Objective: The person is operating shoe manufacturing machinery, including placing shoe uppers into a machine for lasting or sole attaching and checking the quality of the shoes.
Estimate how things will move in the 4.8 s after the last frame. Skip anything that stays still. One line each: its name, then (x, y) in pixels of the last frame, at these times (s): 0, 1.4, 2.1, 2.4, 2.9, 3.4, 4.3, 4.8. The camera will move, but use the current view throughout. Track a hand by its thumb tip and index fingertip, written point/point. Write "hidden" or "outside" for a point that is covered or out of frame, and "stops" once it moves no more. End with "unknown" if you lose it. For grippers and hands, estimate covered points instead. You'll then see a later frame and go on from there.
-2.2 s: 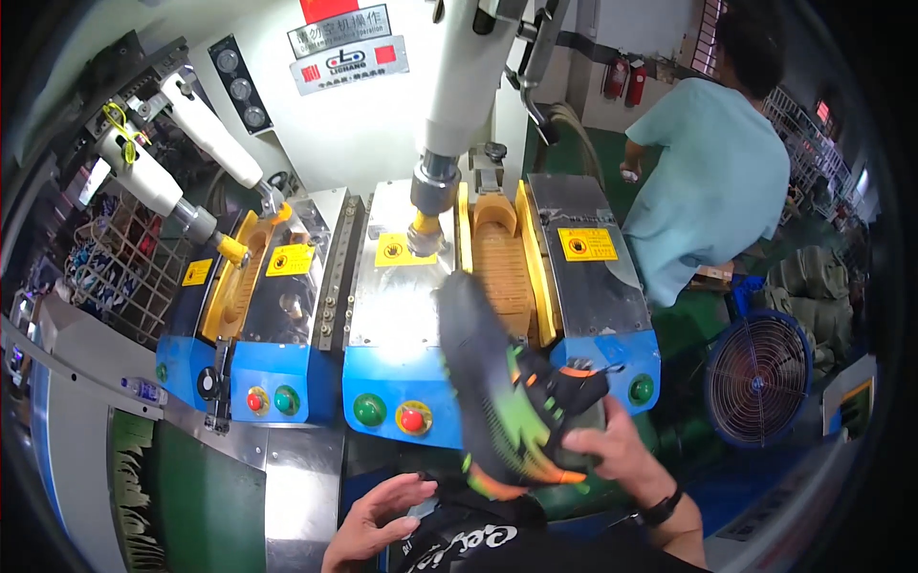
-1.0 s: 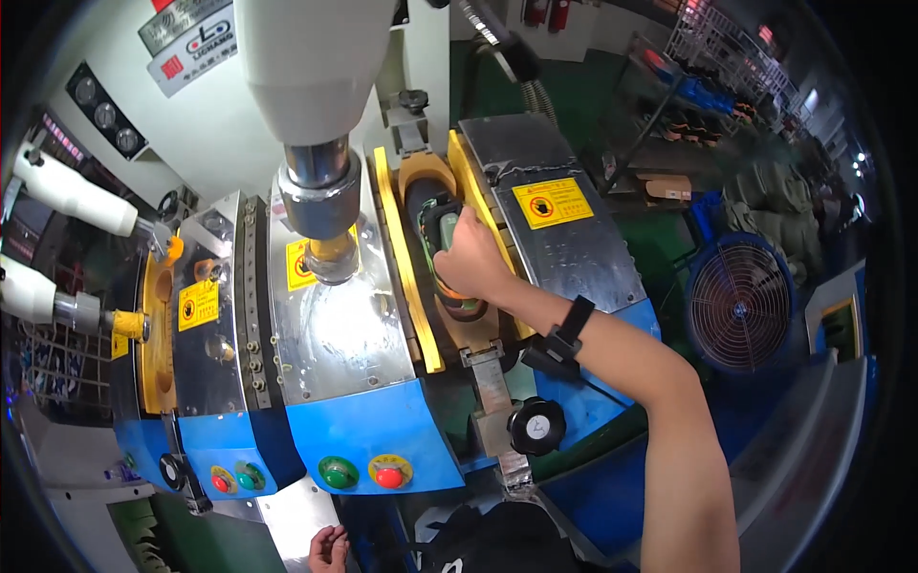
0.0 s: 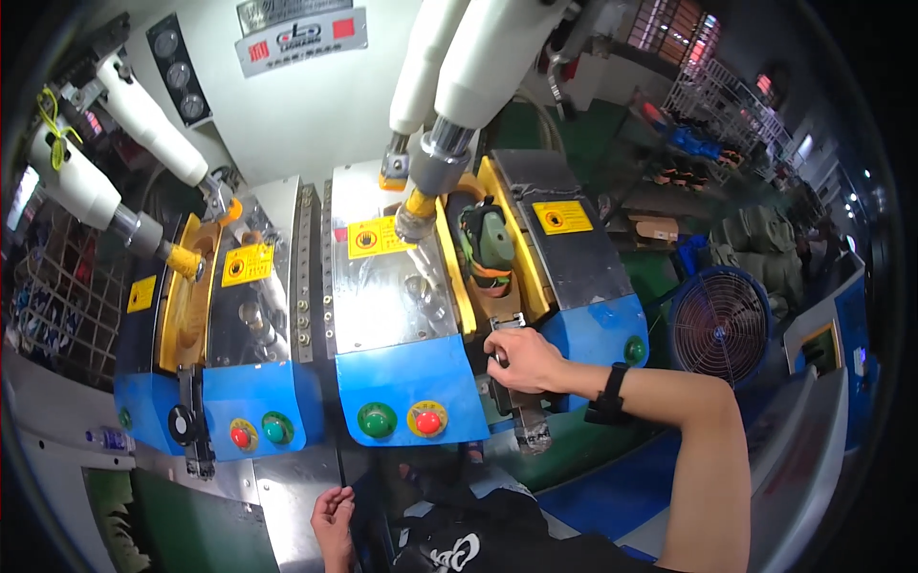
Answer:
black, green and orange sneaker: hidden hidden hidden hidden hidden outside outside (182, 458)
right hand: (493, 363)/(494, 349) outside (217, 571)/(211, 560) (176, 548)/(163, 541) (129, 478)/(123, 473) outside/(198, 562) outside/(283, 557) (236, 483)/(233, 444)

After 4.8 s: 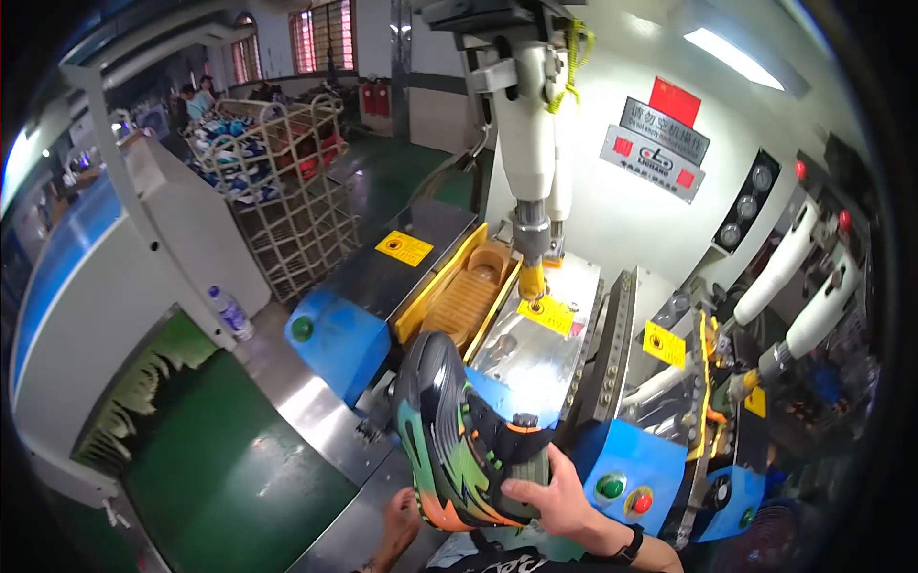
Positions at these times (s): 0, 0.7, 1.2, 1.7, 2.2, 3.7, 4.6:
black, green and orange sneaker: (459, 437) (487, 300) (475, 296) (462, 289) stops
left hand: (415, 505)/(413, 495) (410, 518)/(401, 504) (402, 519)/(392, 509) (396, 505)/(389, 500) (409, 564)/(389, 549) outside outside
right hand: (503, 485)/(509, 449) (489, 296)/(503, 290) (470, 281)/(493, 280) (490, 493)/(504, 447) (495, 569)/(486, 547) unknown

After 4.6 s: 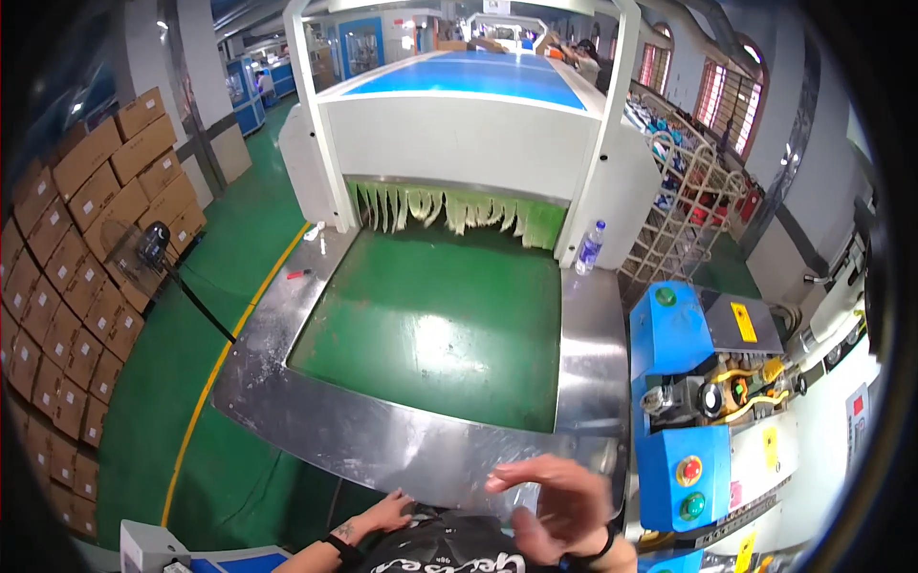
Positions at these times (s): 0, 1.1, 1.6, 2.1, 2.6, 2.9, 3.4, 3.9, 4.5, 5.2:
left hand: (411, 516)/(414, 498) (413, 522)/(418, 498) (363, 557)/(354, 536) (380, 489)/(360, 455) unknown
right hand: (510, 515)/(524, 480) (479, 520)/(487, 501) (427, 493)/(428, 482) (419, 477)/(421, 462) (481, 492)/(514, 467) (478, 490)/(512, 466) (473, 488)/(506, 462) (470, 492)/(505, 464) (467, 495)/(513, 465) (462, 501)/(514, 470)

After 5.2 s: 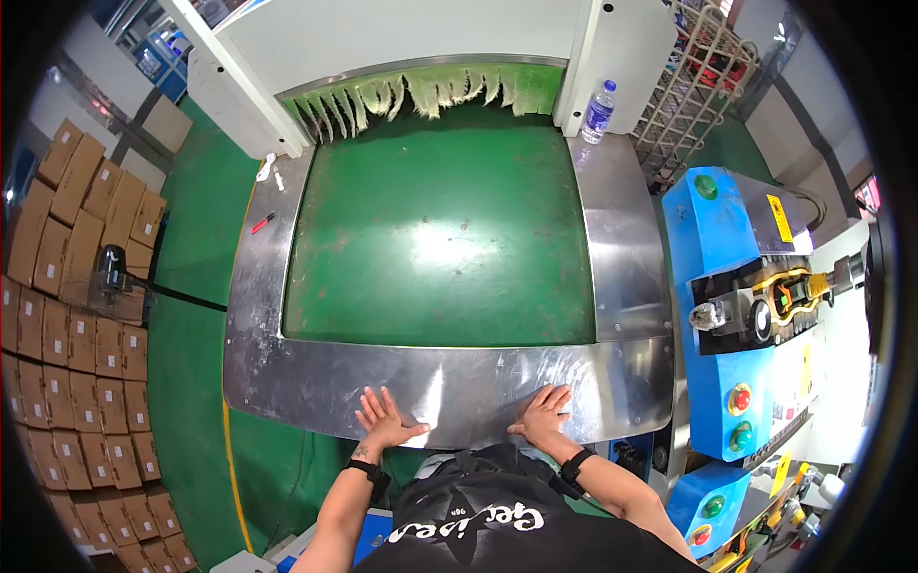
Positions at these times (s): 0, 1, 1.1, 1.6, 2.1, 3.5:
left hand: (429, 431)/(378, 391) (431, 437)/(376, 396) (433, 439)/(377, 396) (408, 371)/(377, 341) (374, 259)/(360, 243) (373, 264)/(361, 249)
right hand: (508, 431)/(553, 387) (506, 432)/(553, 391) (507, 433)/(554, 392) (526, 437)/(559, 399) (455, 275)/(467, 254) (474, 273)/(482, 274)

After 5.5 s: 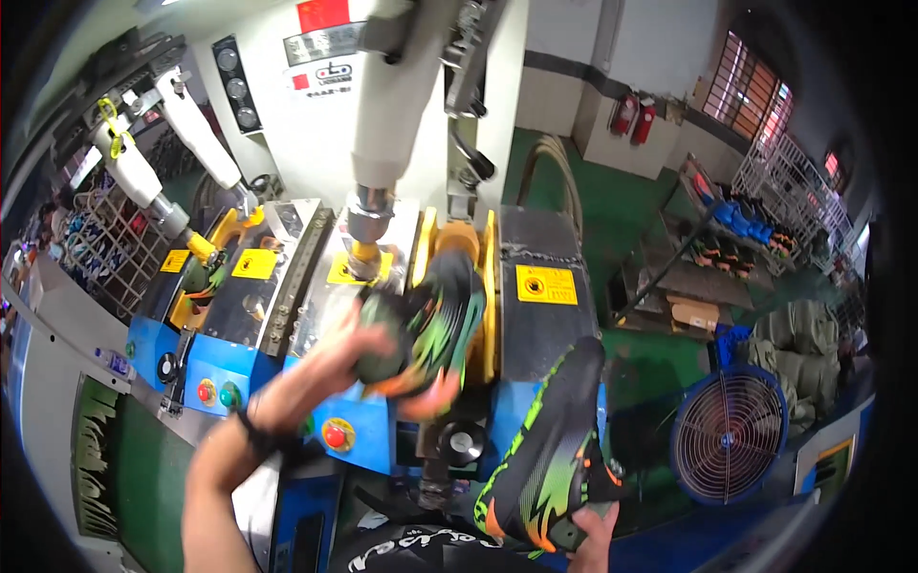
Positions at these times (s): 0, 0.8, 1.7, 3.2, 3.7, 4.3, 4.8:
black, green and orange sneaker: (423, 329) (246, 542) (256, 497) outside outside stops
black, green and orange sneaker: (552, 458) (447, 300) (440, 313) stops
black, green and orange sneaker: hidden hidden hidden hidden hidden (115, 454) (146, 552)
left hand: (379, 347)/(379, 319) (240, 572)/(244, 563) (229, 511)/(229, 493) outside (182, 559)/(173, 555) (181, 560)/(173, 555) (145, 540)/(162, 542)
right hand: (576, 513)/(593, 470) (453, 292)/(472, 279) (258, 412)/(264, 367) (171, 526)/(173, 525) (131, 485)/(123, 486) (121, 451)/(112, 451) (149, 555)/(132, 552)

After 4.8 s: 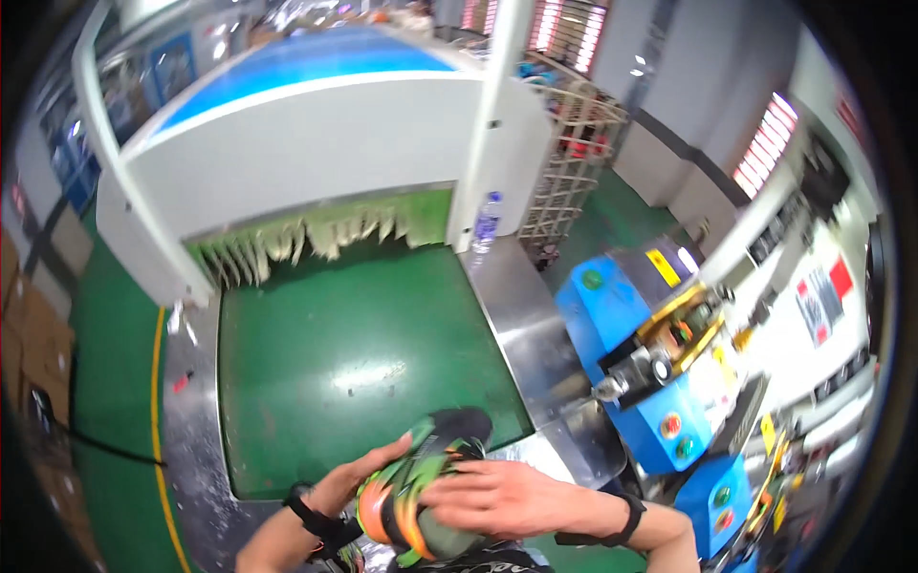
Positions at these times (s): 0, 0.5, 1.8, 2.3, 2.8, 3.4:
black, green and orange sneaker: (688, 327) (688, 327) (563, 295) (441, 426) (525, 418) (506, 522)
black, green and orange sneaker: (423, 487) (616, 502) (693, 334) (684, 328) (696, 323) (696, 323)
left hand: (394, 442)/(429, 471) (584, 525)/(591, 484) (520, 324)/(517, 322) (413, 445)/(414, 446) (496, 448)/(493, 430) (483, 548)/(474, 524)
right hand: (477, 521)/(443, 500) (624, 548)/(629, 508) (709, 336)/(705, 335) (692, 315)/(697, 322) (675, 385)/(702, 359) (614, 536)/(625, 506)

